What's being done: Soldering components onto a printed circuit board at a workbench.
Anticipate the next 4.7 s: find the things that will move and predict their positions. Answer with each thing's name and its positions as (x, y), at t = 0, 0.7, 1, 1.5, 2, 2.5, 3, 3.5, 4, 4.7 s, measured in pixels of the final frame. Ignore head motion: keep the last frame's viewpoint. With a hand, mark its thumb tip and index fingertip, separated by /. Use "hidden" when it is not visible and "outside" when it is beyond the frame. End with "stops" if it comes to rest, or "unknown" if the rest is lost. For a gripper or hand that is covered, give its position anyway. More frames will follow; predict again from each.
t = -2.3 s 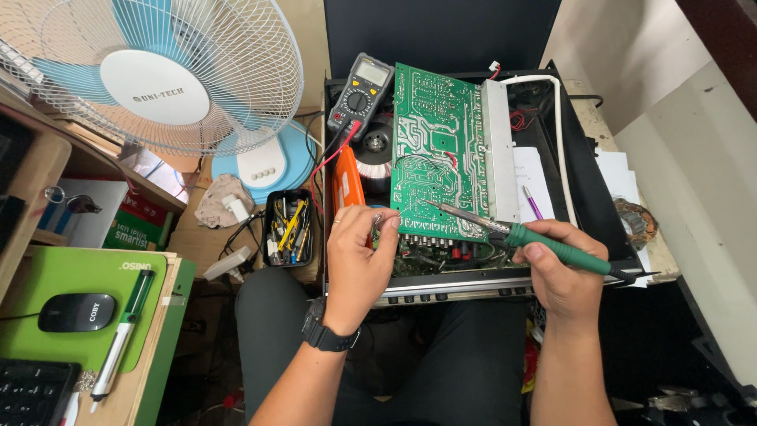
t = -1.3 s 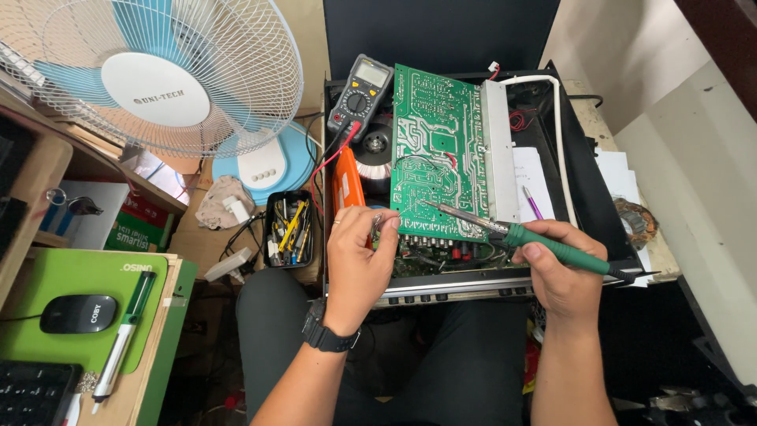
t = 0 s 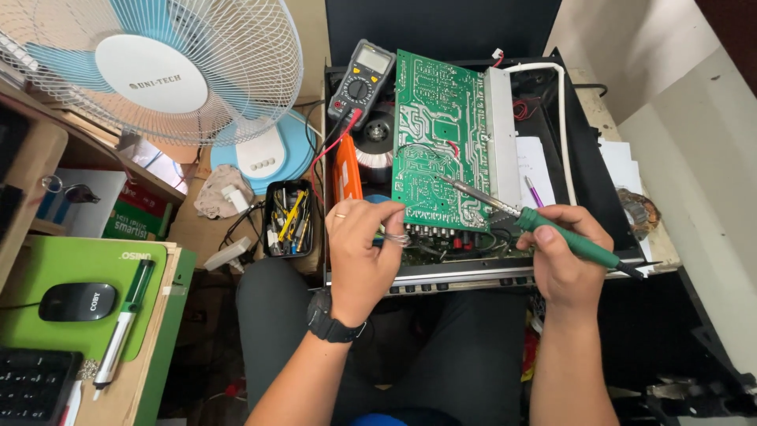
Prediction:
green-handled soldering iron: (542, 225) (582, 214) (579, 220) (542, 238) (540, 237) (539, 237) (553, 232) (578, 246) (571, 236) (567, 246)
left hand: (399, 215)/(404, 211) (405, 217)/(405, 220) (405, 218)/(406, 220) (404, 218)/(403, 224) (404, 219)/(403, 225) (404, 219)/(402, 226) (405, 218)/(403, 225) stops
right hand: (542, 226)/(543, 214) (593, 209)/(582, 206) (587, 213)/(575, 210) (549, 230)/(539, 225) (548, 230)/(538, 225) (547, 230)/(537, 225) (561, 228)/(554, 219) (580, 247)/(582, 233) (575, 231)/(574, 224) (570, 242)/(571, 235)

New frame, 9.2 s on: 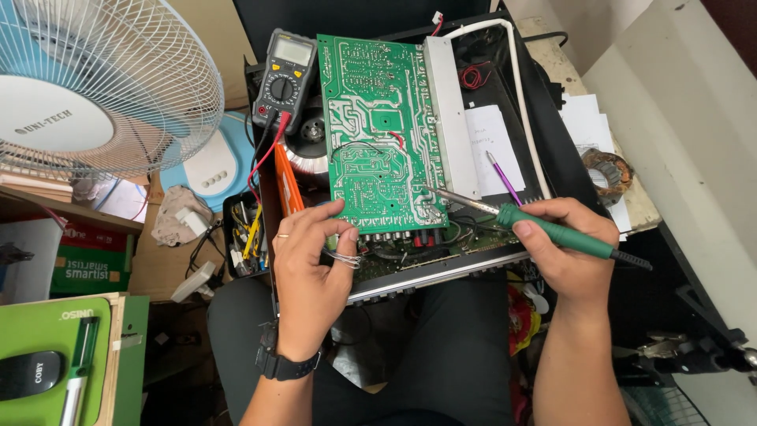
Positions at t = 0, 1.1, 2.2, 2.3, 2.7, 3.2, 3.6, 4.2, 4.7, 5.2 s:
coil of solder wire: (345, 258) (346, 258) (347, 258) (347, 258) (346, 258) (346, 258) (347, 258) (346, 258) (347, 256) (325, 254)
left hand: (352, 232)/(352, 232) (353, 230)/(353, 234) (354, 229)/(354, 233) (353, 229)/(353, 233) (354, 229)/(353, 233) (354, 229)/(354, 233) (354, 229)/(354, 234) (354, 229)/(353, 233) (353, 227)/(353, 232) (321, 227)/(321, 230)

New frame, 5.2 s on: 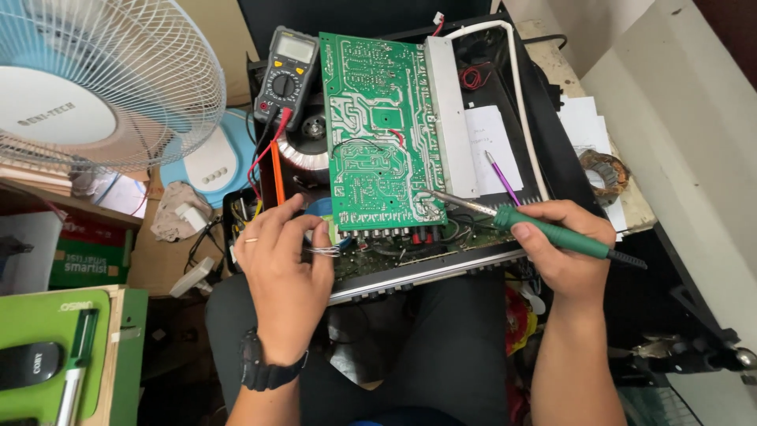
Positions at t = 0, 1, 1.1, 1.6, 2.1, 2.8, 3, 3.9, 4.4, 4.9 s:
orange plastic case: (277, 178) (271, 214) stops
left hand: (320, 224)/(320, 227) (341, 222)/(344, 220) (339, 222)/(342, 222) (346, 227)/(349, 227) stops
right hand: (515, 217)/(521, 209) (521, 216)/(523, 204) (521, 212)/(522, 202) (522, 198)/(520, 198) (519, 201)/(519, 201) (512, 208)/(513, 204) stops

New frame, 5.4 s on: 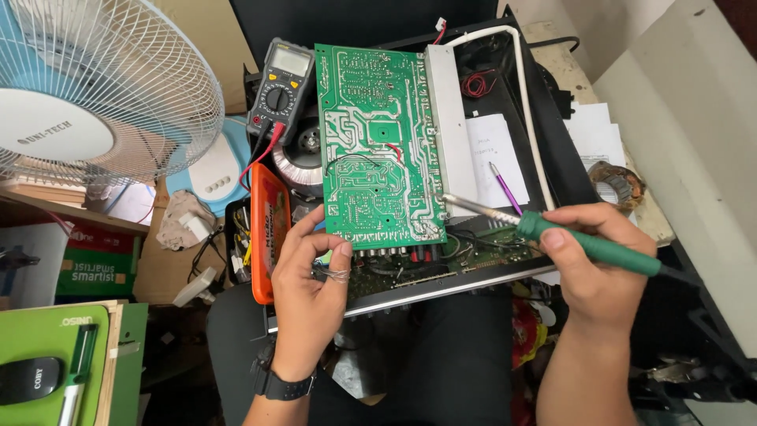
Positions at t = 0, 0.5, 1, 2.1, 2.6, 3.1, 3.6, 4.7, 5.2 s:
green-handled soldering iron: (544, 231) (528, 233) (527, 232) (525, 231) (516, 230) (519, 233) (516, 234) (515, 236) (522, 233)
right hand: (548, 226)/(547, 216) (530, 229)/(532, 218) (528, 228)/(531, 216) (525, 229)/(529, 216) (516, 233)/(523, 214) (521, 231)/(525, 217) (516, 234)/(522, 217) (514, 237)/(520, 218) (525, 232)/(529, 218)

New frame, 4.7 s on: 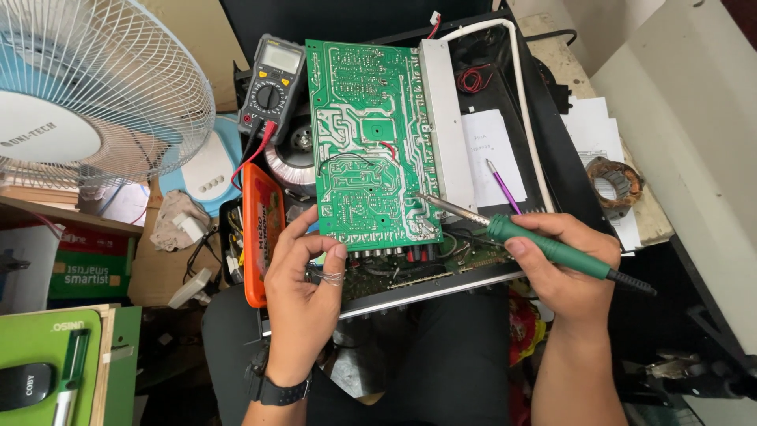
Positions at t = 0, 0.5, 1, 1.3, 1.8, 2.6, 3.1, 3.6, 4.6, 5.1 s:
green-handled soldering iron: (512, 234) (520, 232) (524, 233) (524, 233) (523, 229) (516, 233) (517, 232) (517, 232) (526, 225) (539, 217)
coil of solder wire: (330, 277) (329, 278) (330, 278) (330, 277) (330, 277) (330, 277) (330, 278) (332, 277) (374, 213) (379, 200)
left hand: (339, 249)/(341, 250) (339, 249)/(340, 251) (339, 250)/(341, 251) (340, 250)/(341, 251) (339, 249)/(341, 250) (341, 249)/(342, 249) (340, 250)/(340, 249) (342, 249)/(342, 249) (365, 201)/(376, 200) (380, 184)/(380, 190)
right hand: (512, 235)/(517, 217) (523, 231)/(527, 216) (526, 231)/(529, 218) (527, 230)/(531, 219) (513, 237)/(527, 214) (511, 236)/(519, 215) (511, 236)/(520, 214) (510, 235)/(519, 214) (519, 220)/(526, 211) (533, 222)/(538, 200)

